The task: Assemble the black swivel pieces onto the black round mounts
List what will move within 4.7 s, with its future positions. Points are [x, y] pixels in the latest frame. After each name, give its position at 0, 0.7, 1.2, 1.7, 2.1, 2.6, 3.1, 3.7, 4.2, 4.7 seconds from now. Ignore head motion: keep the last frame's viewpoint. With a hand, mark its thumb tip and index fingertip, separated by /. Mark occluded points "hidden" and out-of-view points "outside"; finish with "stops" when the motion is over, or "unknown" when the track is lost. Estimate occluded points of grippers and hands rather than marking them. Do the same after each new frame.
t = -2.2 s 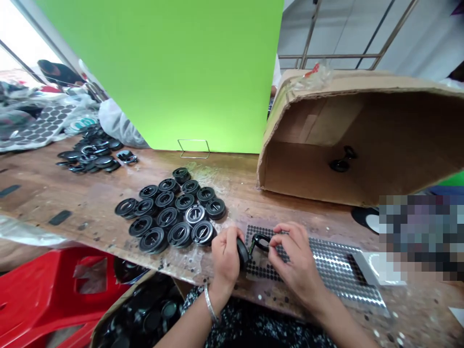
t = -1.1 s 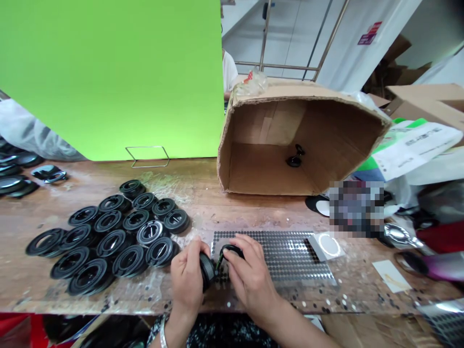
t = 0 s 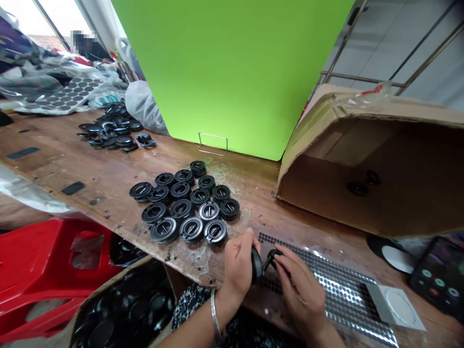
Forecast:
black round mount with swivel ring: [260, 264] [284, 270] [257, 248] [252, 257] [267, 277] [270, 283] [274, 277] [257, 266] [249, 262] [260, 264]
left hand: [253, 229]/[258, 257] [279, 244]/[286, 242] [253, 228]/[255, 235] [249, 228]/[255, 243] [270, 245]/[274, 264] [283, 252]/[278, 273] [281, 247]/[278, 262] [258, 238]/[261, 253] [248, 234]/[252, 250] [253, 239]/[257, 254]
right hand: [282, 269]/[274, 258] [302, 257]/[295, 256] [290, 267]/[287, 272] [291, 269]/[289, 274] [281, 263]/[280, 269] [285, 274]/[288, 277] [294, 287]/[282, 270] [294, 275]/[290, 279] [282, 278]/[279, 280] [287, 278]/[284, 281]

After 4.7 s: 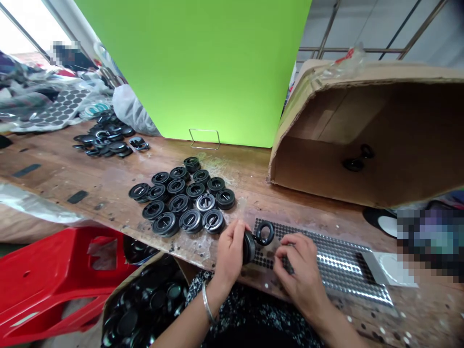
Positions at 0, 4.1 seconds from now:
right hand: [281, 254]/[277, 257] [427, 260]/[430, 247]

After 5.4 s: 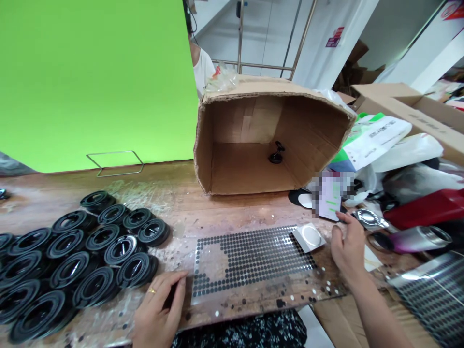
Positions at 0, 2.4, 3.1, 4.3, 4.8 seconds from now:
black round mount with swivel ring: [276, 156] [269, 156] [178, 273] [185, 322] [187, 327]
left hand: [183, 285]/[186, 274] [180, 287]/[182, 276] [168, 265]/[175, 254] [185, 274]/[206, 287] [191, 277]/[207, 297]
right hand: [336, 227]/[337, 214] [257, 159]/[263, 157] [252, 256]/[250, 258] [205, 289]/[203, 296] [212, 319]/[194, 310]

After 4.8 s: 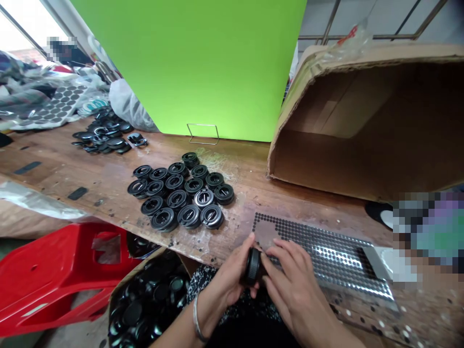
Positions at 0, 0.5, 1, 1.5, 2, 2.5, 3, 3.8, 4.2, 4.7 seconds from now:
black round mount with swivel ring: [252, 267] [218, 255] [226, 252] [242, 258] [241, 252] [235, 253] [220, 250] [228, 249] [243, 262] [229, 254]
left hand: [254, 233]/[263, 255] [217, 228]/[222, 240] [220, 227]/[223, 242] [232, 232]/[238, 246] [233, 225]/[241, 237] [239, 250]/[243, 241] [214, 221]/[224, 238] [213, 221]/[229, 242] [230, 227]/[246, 251] [216, 226]/[230, 246]
right hand: [271, 272]/[258, 258] [260, 242]/[258, 246] [260, 247]/[259, 250] [262, 255]/[255, 257] [261, 259]/[261, 242] [259, 253]/[253, 244] [264, 237]/[263, 238] [259, 259]/[256, 265] [256, 270]/[251, 277] [266, 266]/[261, 264]

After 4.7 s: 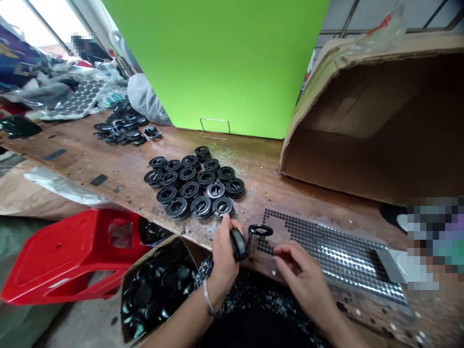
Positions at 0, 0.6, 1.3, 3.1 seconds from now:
black round mount with swivel ring: [241, 244] [233, 238] [253, 252] [283, 267]
left hand: [229, 216]/[242, 236] [221, 211]/[234, 232] [247, 218]/[257, 245] unknown
right hand: [277, 258]/[272, 256] [270, 242]/[268, 246] [272, 244]/[266, 244] [287, 241]/[277, 222]

